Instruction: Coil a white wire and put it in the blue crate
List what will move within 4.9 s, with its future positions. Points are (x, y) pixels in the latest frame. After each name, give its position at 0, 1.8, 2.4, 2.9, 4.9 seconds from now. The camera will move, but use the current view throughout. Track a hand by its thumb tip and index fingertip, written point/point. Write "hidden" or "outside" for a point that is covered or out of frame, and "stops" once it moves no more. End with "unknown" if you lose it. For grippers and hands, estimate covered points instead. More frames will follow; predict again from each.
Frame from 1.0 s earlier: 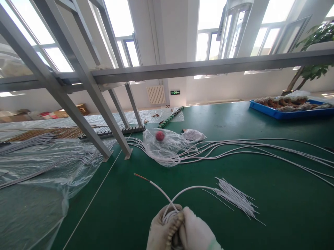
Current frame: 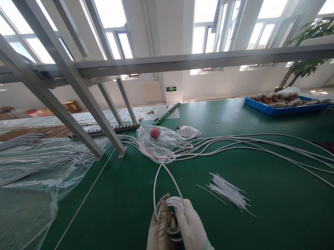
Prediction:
white wire: (175, 217) (180, 215) (169, 221) (174, 211) hidden
left hand: (165, 206)/(167, 197) (159, 211)/(168, 209) (159, 210)/(159, 203) (170, 198)/(166, 192) unknown
right hand: (176, 204)/(170, 206) (181, 200)/(177, 206) (179, 215)/(174, 204) (180, 198)/(177, 196) (189, 215)/(186, 222)

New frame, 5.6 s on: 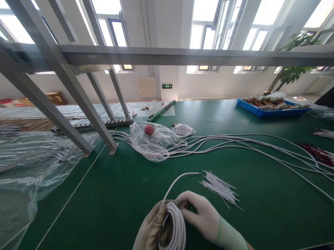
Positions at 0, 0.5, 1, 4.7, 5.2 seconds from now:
white wire: hidden (174, 228) (171, 238) hidden (165, 209)
white twist tie: (167, 217) (167, 220) hidden hidden (167, 186)
right hand: (178, 211)/(175, 208) (181, 205)/(177, 208) (168, 226)/(168, 213) (173, 212)/(170, 199) (168, 179)/(165, 181)

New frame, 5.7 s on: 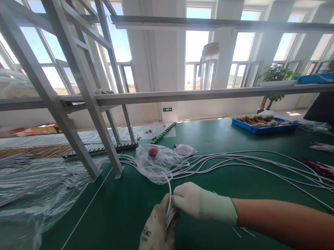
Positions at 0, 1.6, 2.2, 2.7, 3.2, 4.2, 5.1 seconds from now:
white wire: (170, 215) (173, 226) (176, 233) (167, 208) (175, 207) (175, 227) (176, 233)
left hand: (172, 209)/(169, 198) (168, 201)/(167, 198) (166, 205)/(169, 197) (159, 227)/(172, 203) (150, 202)/(150, 202) (166, 208)/(173, 207) unknown
right hand: (170, 201)/(178, 213) (184, 205)/(176, 202) (178, 213)/(168, 208) (171, 215)/(167, 212) (176, 217)/(173, 209) (180, 211)/(171, 214) (225, 221)/(224, 224)

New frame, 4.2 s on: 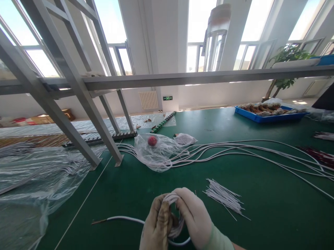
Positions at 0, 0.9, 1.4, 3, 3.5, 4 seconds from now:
white wire: (173, 214) (174, 218) (174, 220) hidden hidden (178, 232)
white twist tie: hidden hidden (208, 193) (179, 204) (181, 204) (177, 217)
right hand: (178, 199)/(170, 201) (223, 206)/(221, 209) (215, 217)/(212, 220) (182, 209)/(186, 208) (181, 194)/(179, 196) (180, 221)/(174, 219)

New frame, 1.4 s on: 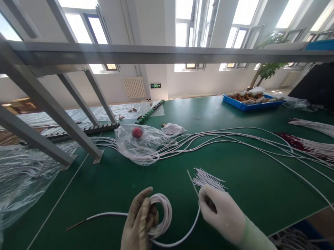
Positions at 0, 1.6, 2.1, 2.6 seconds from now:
white wire: (159, 215) hidden hidden (160, 235)
white twist tie: (194, 184) (163, 202) (164, 203) (158, 220)
right hand: (200, 207)/(198, 211) (167, 206)/(170, 206) (165, 192)/(162, 194) (161, 226)/(156, 222)

